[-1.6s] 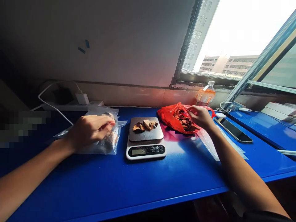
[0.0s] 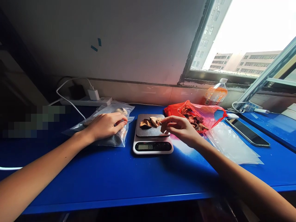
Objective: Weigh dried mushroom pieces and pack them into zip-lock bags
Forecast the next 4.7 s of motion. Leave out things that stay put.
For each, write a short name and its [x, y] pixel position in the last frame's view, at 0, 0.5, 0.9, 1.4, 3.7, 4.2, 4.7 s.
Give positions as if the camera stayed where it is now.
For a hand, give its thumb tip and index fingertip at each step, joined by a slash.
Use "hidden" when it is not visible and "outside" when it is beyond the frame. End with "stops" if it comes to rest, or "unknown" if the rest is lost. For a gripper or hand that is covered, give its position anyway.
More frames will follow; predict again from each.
dark oblong dried mushroom piece: [165, 131] [160, 129] [160, 141] [161, 142] [162, 130] stops
right hand: [163, 129]/[161, 126] [164, 126]/[166, 128] [176, 119]/[177, 121] [162, 140]/[163, 143] unknown

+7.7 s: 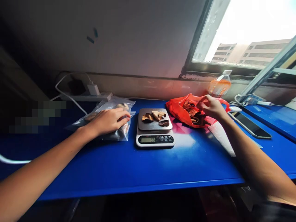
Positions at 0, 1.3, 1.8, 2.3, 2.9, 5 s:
brown dried mushroom slice: hidden [167, 115] [155, 126] [153, 131] [153, 118] [155, 123]
left hand: [129, 120]/[130, 118] [129, 121]/[130, 120] [141, 127]/[144, 119] [146, 129]/[146, 130] [147, 115]/[150, 114] [137, 115]/[138, 116]
right hand: [201, 106]/[201, 105] [171, 118]/[170, 120] [158, 131]/[161, 138] [159, 129]/[159, 131] [200, 98]/[198, 100] [222, 115]/[228, 116]

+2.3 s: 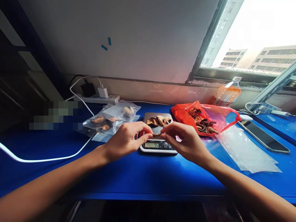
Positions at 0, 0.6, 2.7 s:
brown dried mushroom slice: [157, 135] [157, 122] [159, 127]
left hand: [150, 133]/[150, 134] [152, 119]/[154, 118] [142, 118]/[143, 119]
right hand: [163, 134]/[163, 136] [206, 104]/[205, 106] [231, 123]/[237, 124]

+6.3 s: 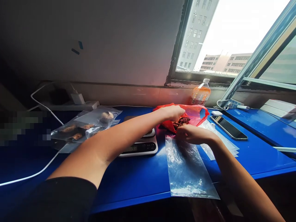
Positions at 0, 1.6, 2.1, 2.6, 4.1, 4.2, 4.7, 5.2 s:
clear zip-lock bag: [189, 166] [188, 167] [188, 166] [188, 166] [188, 166] [189, 166] [186, 172] [186, 172]
small dark dried mushroom piece: hidden hidden hidden hidden hidden hidden [152, 110] [110, 121]
right hand: [183, 139]/[182, 143] [179, 138]/[181, 139] [177, 137]/[181, 139] [176, 137]/[177, 139] [175, 137]/[177, 137] [175, 137]/[177, 137] [179, 121]/[178, 123] [175, 114]/[175, 116]

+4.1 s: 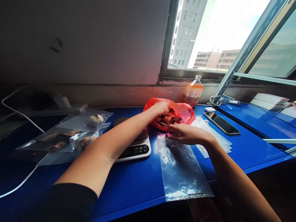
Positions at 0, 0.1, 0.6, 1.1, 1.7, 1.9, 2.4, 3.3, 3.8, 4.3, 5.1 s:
clear zip-lock bag: [182, 169] [183, 169] [180, 175] stops
small dark dried mushroom piece: hidden hidden [143, 112] [97, 127] [94, 135] [96, 137] [97, 135] [115, 151] [117, 152] [115, 153] hidden
left hand: [171, 113]/[169, 111] [168, 113]/[168, 112] [141, 112]/[143, 113] [96, 129]/[101, 126] [91, 136]/[96, 137] [93, 137]/[98, 137] [92, 137]/[99, 134] [105, 157]/[119, 150] [104, 161]/[118, 154] [99, 158]/[116, 154] [97, 151]/[109, 147]
right hand: [169, 138]/[171, 138] [169, 138]/[171, 138] [172, 121]/[172, 123] [169, 114]/[169, 116] [129, 134]/[129, 140] [129, 138]/[126, 138] [141, 127]/[140, 131] [125, 146]/[125, 152] [126, 149]/[124, 152] [124, 150]/[121, 154] [164, 142]/[164, 137]

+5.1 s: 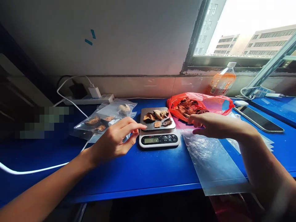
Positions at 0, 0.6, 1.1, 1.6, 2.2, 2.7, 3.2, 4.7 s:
clear zip-lock bag: [214, 162] [212, 163] [191, 157] [137, 138] [118, 132] [121, 132] [118, 136] [112, 137]
left hand: [135, 133]/[146, 130] [134, 134]/[145, 130] [134, 134]/[144, 129] [108, 116]/[115, 111] [146, 141]/[139, 150] [143, 137]/[137, 151] [142, 139]/[133, 151] [143, 141]/[128, 150]
right hand: [191, 132]/[191, 127] [185, 133]/[186, 132] [196, 122]/[191, 116] [169, 123]/[180, 116] [143, 137]/[147, 128] [142, 140]/[144, 130] [145, 140]/[144, 144] [139, 146]/[135, 125]

